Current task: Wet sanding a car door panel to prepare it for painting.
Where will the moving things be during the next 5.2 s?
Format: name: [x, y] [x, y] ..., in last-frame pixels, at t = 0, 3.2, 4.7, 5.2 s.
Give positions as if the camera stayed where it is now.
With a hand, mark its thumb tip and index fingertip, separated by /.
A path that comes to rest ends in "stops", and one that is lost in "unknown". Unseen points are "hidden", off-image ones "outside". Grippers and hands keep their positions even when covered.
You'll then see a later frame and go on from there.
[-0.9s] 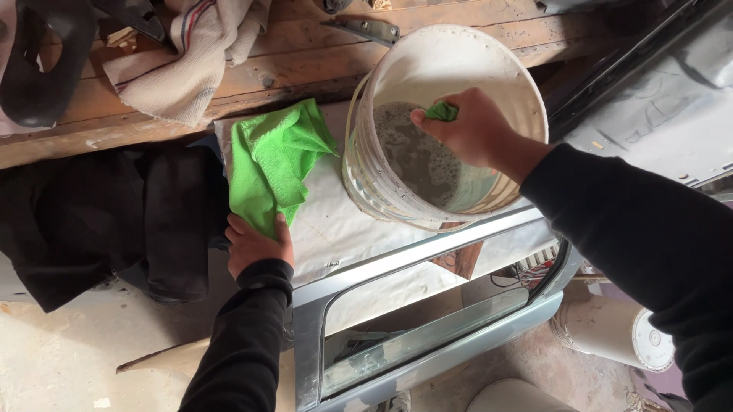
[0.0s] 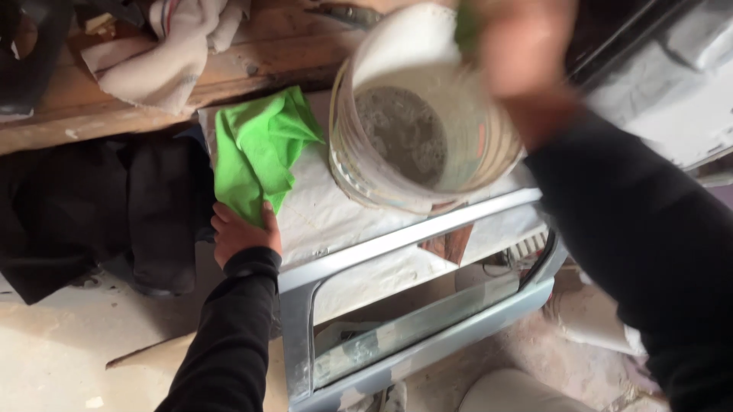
bunched green microfiber cloth: [466, 29] outside outside hidden
right hand: [433, 106]/[421, 113] outside outside outside

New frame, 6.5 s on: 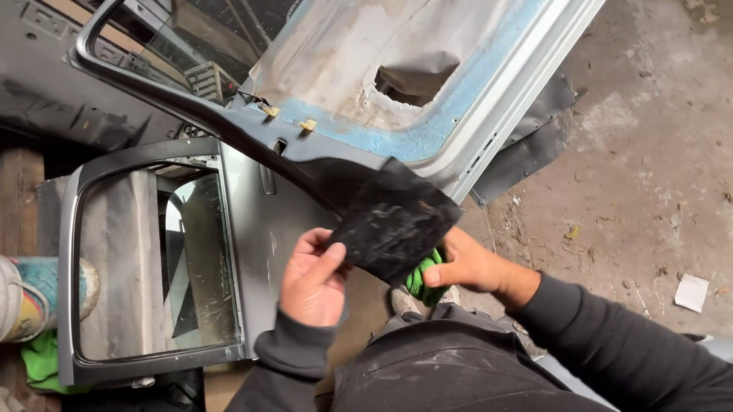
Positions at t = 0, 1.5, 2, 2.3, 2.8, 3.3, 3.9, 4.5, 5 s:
bunched green microfiber cloth: [426, 278] [343, 305] [334, 296] [335, 292] [355, 283] [344, 279] [346, 281] stops
dark sandpaper sheet: [394, 221] [436, 251] [440, 248] [448, 233] [461, 206] [430, 239] [433, 242] [438, 242] [456, 226]
left hand: [338, 254]/[330, 235] [342, 327]/[336, 292] [332, 320]/[328, 286] [332, 316]/[329, 281] [351, 306]/[351, 274] [334, 301]/[337, 267] stops
right hand: [427, 282]/[399, 236] [449, 270]/[431, 256] [450, 264]/[432, 257] [456, 251]/[438, 247] [481, 217]/[445, 211] [441, 254]/[424, 240] [457, 241]/[427, 246] [455, 252]/[442, 248] [466, 227]/[464, 222]

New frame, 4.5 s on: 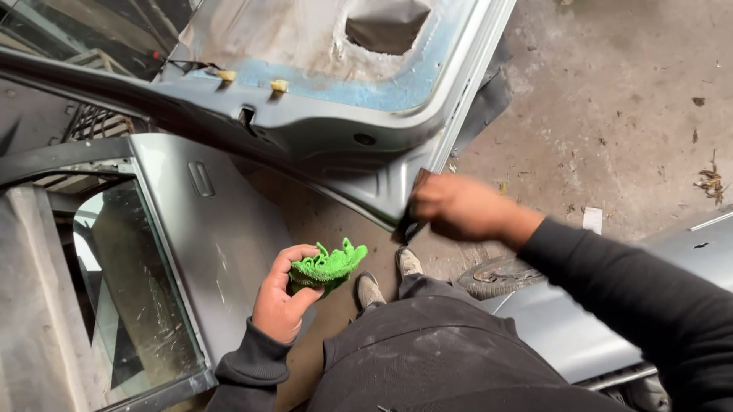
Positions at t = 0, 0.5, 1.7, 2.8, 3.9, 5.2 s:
bunched green microfiber cloth: [326, 267] [323, 269] [373, 247] [395, 231] [384, 211] [380, 204]
dark sandpaper sheet: [413, 207] [427, 191] [428, 183] [551, 149] [423, 155] [383, 169]
left hand: [316, 293]/[318, 255] [311, 295]/[312, 257] [359, 278]/[372, 239] [392, 246]/[401, 221] [380, 226]/[390, 206] [380, 227]/[381, 208]
right hand: [432, 215]/[419, 213] [438, 189]/[434, 185] [447, 188]/[435, 189] [579, 132]/[572, 125] [463, 151]/[424, 165] [450, 207]/[382, 174]

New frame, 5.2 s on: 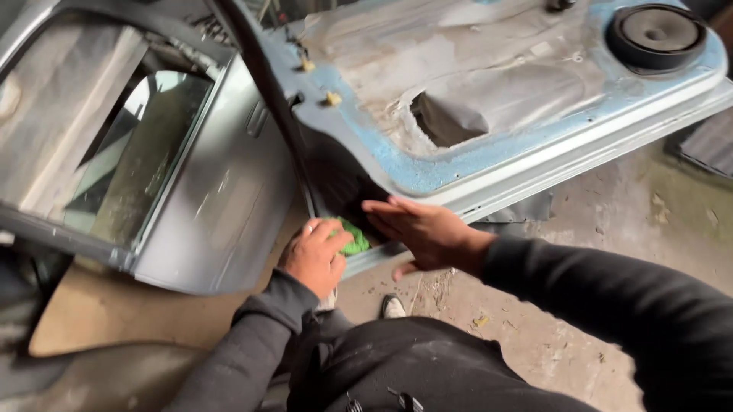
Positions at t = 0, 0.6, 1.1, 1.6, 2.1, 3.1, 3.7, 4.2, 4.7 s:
bunched green microfiber cloth: [352, 237] [346, 236] [348, 235] [345, 235] [350, 234] [341, 236] [415, 222] [348, 232] [402, 214]
dark sandpaper sheet: [372, 214] [425, 219] [392, 225] [429, 208] [429, 214] [403, 233] [542, 197] [607, 231] [580, 215]
left hand: [337, 254]/[350, 241] [334, 255]/[347, 240] [335, 254]/[348, 240] [330, 252]/[346, 237] [335, 253]/[350, 238] [333, 257]/[344, 233] [431, 239]/[450, 228] [345, 257]/[365, 242] [400, 233]/[420, 218]
right hand: [396, 285]/[369, 217] [478, 269]/[430, 227] [442, 287]/[391, 231] [479, 262]/[436, 220] [474, 263]/[430, 226] [430, 238]/[405, 237] [570, 211]/[568, 192] [614, 245]/[628, 226] [598, 244]/[607, 213]

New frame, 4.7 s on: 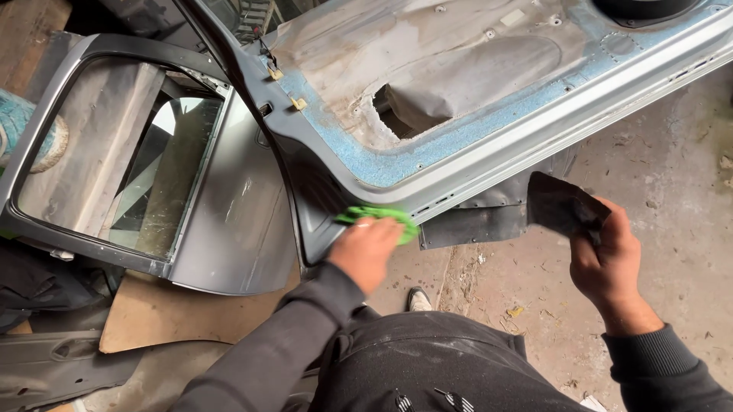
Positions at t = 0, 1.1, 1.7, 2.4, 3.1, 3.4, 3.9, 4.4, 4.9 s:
bunched green microfiber cloth: [380, 220] [323, 234] [324, 238] [321, 238] [326, 246] [337, 252] [332, 253] stops
dark sandpaper sheet: [564, 206] [388, 210] [371, 207] [391, 210] [368, 228] [371, 232] [375, 228] [370, 239] [372, 242]
left hand: [379, 238]/[399, 222] [324, 257]/[330, 237] [324, 260]/[331, 242] [324, 260]/[330, 243] [329, 263]/[334, 250] [336, 268]/[342, 256] [336, 272]/[341, 263] stops
right hand: [588, 235]/[590, 202] [424, 270]/[390, 224] [399, 291]/[363, 231] [401, 250]/[371, 233] [386, 230]/[362, 242] [385, 231]/[359, 244] [396, 221]/[368, 237] [384, 239]/[364, 244] [387, 297]/[356, 242]

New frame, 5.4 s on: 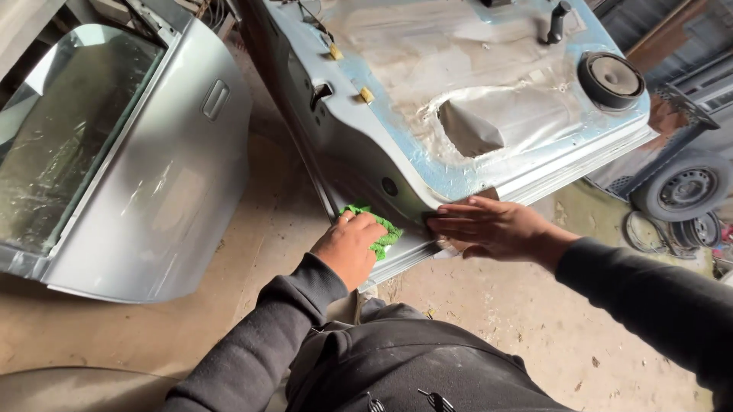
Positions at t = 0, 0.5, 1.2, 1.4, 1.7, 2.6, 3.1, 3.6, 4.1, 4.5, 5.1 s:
bunched green microfiber cloth: [373, 230] [380, 221] [400, 241] [413, 234] [454, 228] [351, 199] [334, 192] [391, 207] [461, 195] [430, 197] [361, 205]
dark sandpaper sheet: [464, 222] [506, 217] [601, 266] [606, 277] [602, 286] [525, 301] [515, 309] [535, 301] [547, 318] [547, 336] [591, 234]
left hand: [370, 252]/[388, 237] [374, 238]/[384, 216] [400, 249]/[404, 224] [426, 254]/[425, 236] [461, 242]/[474, 231] [339, 191]/[356, 184] [338, 205]/[346, 201] [415, 237]/[419, 234] [498, 214]/[495, 211] [474, 224]/[467, 225] [342, 242]/[366, 221]
right hand: [459, 264]/[435, 225] [492, 237]/[476, 233] [596, 275]/[594, 260] [600, 286]/[601, 273] [596, 296]/[596, 282] [523, 301]/[524, 291] [528, 305]/[528, 294] [550, 282]/[529, 271] [565, 304]/[533, 285] [562, 331]/[546, 318] [580, 242]/[601, 233]

